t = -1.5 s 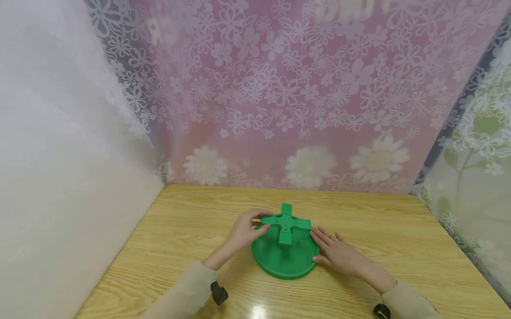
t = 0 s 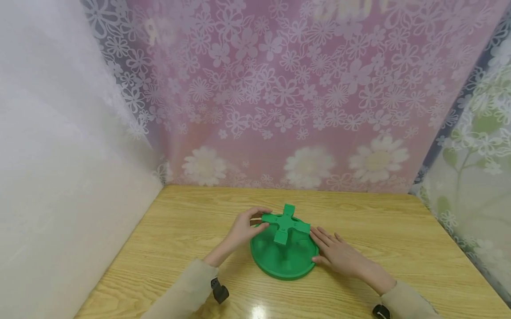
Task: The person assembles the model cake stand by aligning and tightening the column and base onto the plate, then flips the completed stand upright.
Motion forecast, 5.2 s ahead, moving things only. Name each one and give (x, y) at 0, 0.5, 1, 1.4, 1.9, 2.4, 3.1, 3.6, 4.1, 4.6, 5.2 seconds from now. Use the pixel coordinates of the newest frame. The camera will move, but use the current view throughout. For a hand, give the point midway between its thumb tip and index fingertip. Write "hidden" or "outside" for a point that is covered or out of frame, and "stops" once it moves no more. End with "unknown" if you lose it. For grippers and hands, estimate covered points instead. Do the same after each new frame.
round green plate: (285, 251) (285, 251) (285, 251) (285, 251) (285, 251) (285, 251) (285, 251) (285, 251) (284, 249) (284, 247) (284, 240)
left hand: (276, 217) (275, 211) (285, 232) (285, 233) (283, 231) (269, 216) (255, 217) (255, 229) (260, 236) (259, 233) (258, 226)

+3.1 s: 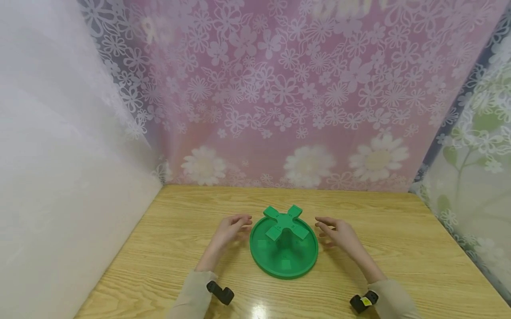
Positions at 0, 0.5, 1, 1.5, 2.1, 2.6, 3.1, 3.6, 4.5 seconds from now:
green cross-shaped base with column: (285, 221) (285, 221) (285, 221) (285, 218) (282, 213) (281, 203) (279, 196) (278, 190) hidden
round green plate: (284, 249) (284, 249) (284, 249) (284, 246) (283, 240) (283, 235) (282, 232) (282, 228) hidden
left hand: (255, 216) (255, 229) (260, 236) (259, 233) (258, 226) (256, 222) (254, 219) (253, 217) unknown
right hand: (321, 221) (318, 232) (315, 238) (317, 235) (316, 227) (319, 219) stops

